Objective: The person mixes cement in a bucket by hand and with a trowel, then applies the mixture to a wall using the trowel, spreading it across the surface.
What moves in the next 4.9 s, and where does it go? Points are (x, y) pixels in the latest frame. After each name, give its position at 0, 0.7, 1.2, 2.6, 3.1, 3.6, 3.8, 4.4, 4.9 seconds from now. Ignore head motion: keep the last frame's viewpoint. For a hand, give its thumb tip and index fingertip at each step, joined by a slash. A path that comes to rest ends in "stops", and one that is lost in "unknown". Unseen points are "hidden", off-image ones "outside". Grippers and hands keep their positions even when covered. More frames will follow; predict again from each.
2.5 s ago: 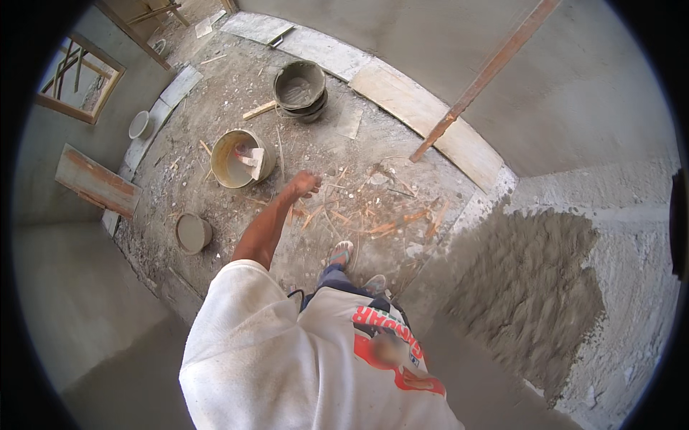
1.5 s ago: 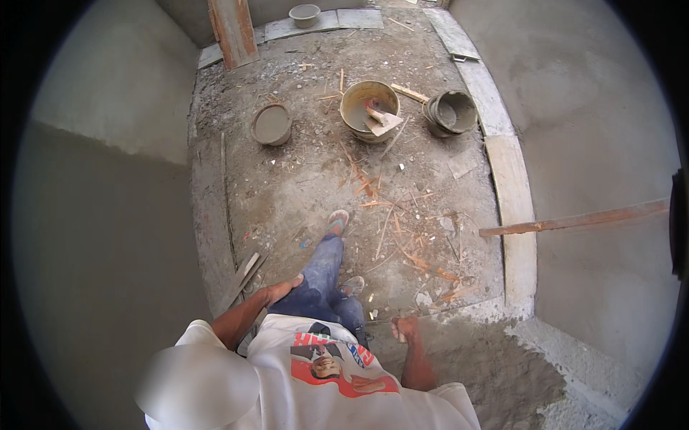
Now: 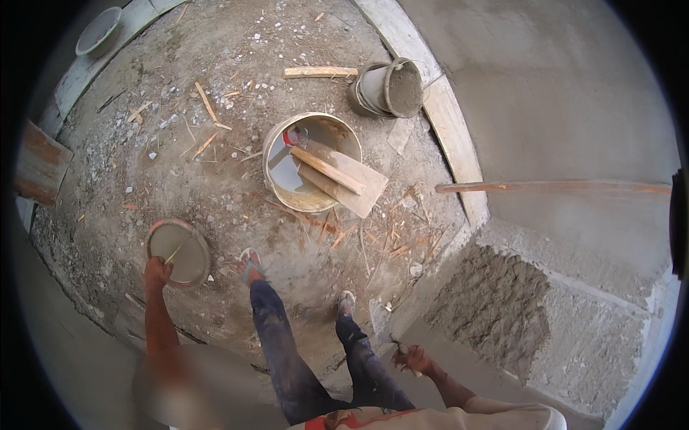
orange mortar bucket: (178, 254) (274, 270) (408, 271) (434, 256) stops
wooden-handled pointed trowel: (392, 339) (394, 362) (409, 365) (435, 261) (439, 266) (437, 262) (444, 271) (439, 258) (441, 258)
left hand: (172, 266)/(165, 264) (285, 301)/(277, 293) (418, 281)/(412, 277) (426, 303)/(423, 282) (410, 309)/(404, 295) (407, 305)/(401, 293) stops
right hand: (395, 362)/(394, 360) (397, 380)/(394, 380) (406, 374)/(402, 378) (435, 261)/(432, 263) (439, 281)/(439, 277) (433, 270)/(432, 268) (443, 282)/(442, 279) (436, 275)/(439, 266) (443, 267)/(440, 266)

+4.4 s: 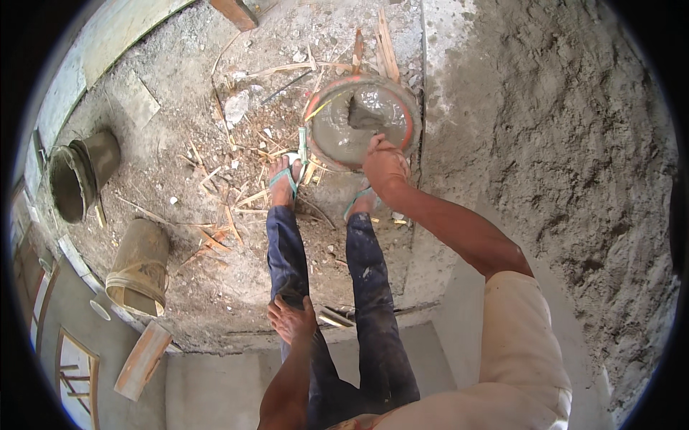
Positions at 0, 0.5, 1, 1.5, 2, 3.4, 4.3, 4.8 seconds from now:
wooden-handled pointed trowel: (371, 123) (382, 114) (397, 135) (344, 106) (419, 152) (398, 137) (353, 142) (391, 165)
right hand: (388, 164)/(386, 136) (398, 129)/(397, 128) (421, 180)/(411, 156) (361, 138)/(359, 133) (423, 185)/(431, 179) (409, 167)/(418, 161) (354, 162)/(361, 162) (399, 192)/(404, 177)

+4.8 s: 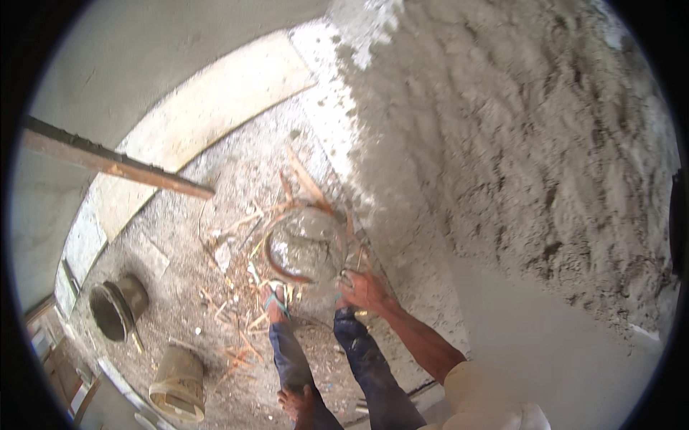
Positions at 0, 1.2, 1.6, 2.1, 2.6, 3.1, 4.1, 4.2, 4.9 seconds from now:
wooden-handled pointed trowel: (328, 269) (480, 285) (353, 241) (320, 260) (313, 258) (316, 262) (369, 260) (358, 260) (327, 237)
left hand: (310, 388)/(286, 388) (300, 386)/(274, 374) (290, 387)/(274, 376) (288, 389)/(272, 378) (290, 388)/(275, 378) (307, 379)/(284, 370) (295, 378)/(274, 368) (295, 379)/(274, 369) (284, 384)/(269, 376)
right hand: (340, 286)/(344, 273) (485, 308)/(477, 313) (358, 261)/(364, 257) (322, 269)/(328, 265) (320, 270)/(327, 262) (343, 289)/(349, 265) (381, 280)/(384, 272) (374, 278)/(377, 267) (330, 256)/(333, 253)

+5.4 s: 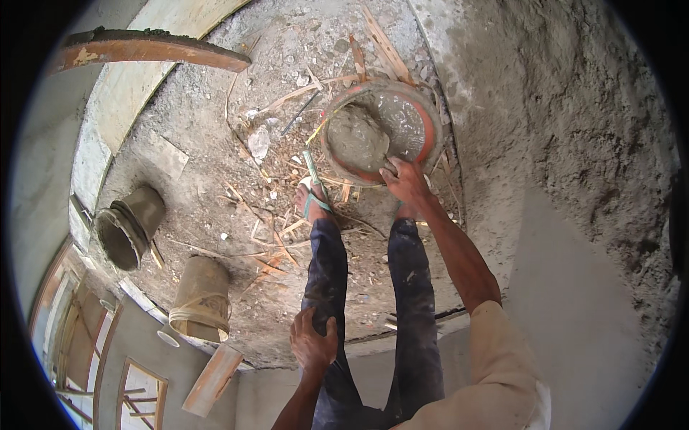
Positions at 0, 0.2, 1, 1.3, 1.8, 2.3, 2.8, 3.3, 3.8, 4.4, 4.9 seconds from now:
wooden-handled pointed trowel: (375, 150) (376, 154) hidden hidden (460, 182) (411, 137) (379, 150) (413, 164) hidden (561, 249) (416, 136)
left hand: (331, 322)/(313, 311) (333, 322)/(316, 310) (349, 296)/(322, 279) (352, 311)/(323, 295) (338, 315)/(317, 302) (328, 325)/(309, 310) (326, 324)/(307, 309) (335, 317)/(311, 305) (348, 309)/(325, 290) (346, 323)/(317, 303) (336, 323)/(313, 311)

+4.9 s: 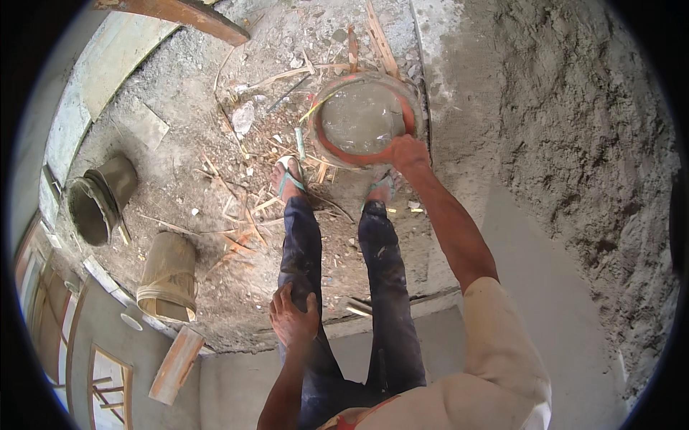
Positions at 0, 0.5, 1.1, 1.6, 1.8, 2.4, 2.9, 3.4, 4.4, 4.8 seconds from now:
wooden-handled pointed trowel: (396, 129) (366, 136) (380, 141) hidden hidden (426, 146) (392, 107) (392, 113) (393, 150) hidden
left hand: (312, 298)/(289, 286) (303, 294)/(284, 281) (309, 293)/(290, 281) (335, 279)/(308, 266) (336, 271)/(309, 254) (321, 294)/(300, 282) (309, 303)/(290, 290) (308, 301)/(290, 288) (311, 292)/(292, 280) (314, 269)/(286, 248)
right hand: (396, 150)/(400, 149) (361, 149)/(367, 143) (389, 165)/(397, 161) unknown

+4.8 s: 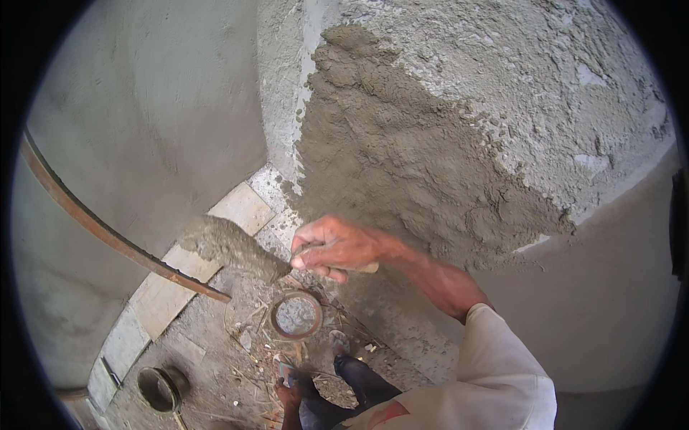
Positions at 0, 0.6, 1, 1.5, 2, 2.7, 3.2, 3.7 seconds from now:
wooden-handled pointed trowel: (269, 266) (403, 300) (319, 305) (320, 323) (313, 323) (304, 323) (283, 322) (446, 168)
left hand: (295, 382)/(281, 379) (317, 405)/(298, 402) (305, 406)/(292, 404) (301, 407)/(290, 405) (300, 408)/(290, 405) (298, 406)/(288, 404) (298, 405)/(285, 398) (287, 388)/(277, 383)
right hand: (299, 261)/(302, 262) (413, 308)/(411, 318) (329, 315)/(331, 313) (320, 331)/(325, 327) (310, 328)/(317, 325) (311, 330)/(316, 326) (300, 336)/(302, 325) (459, 178)/(461, 192)

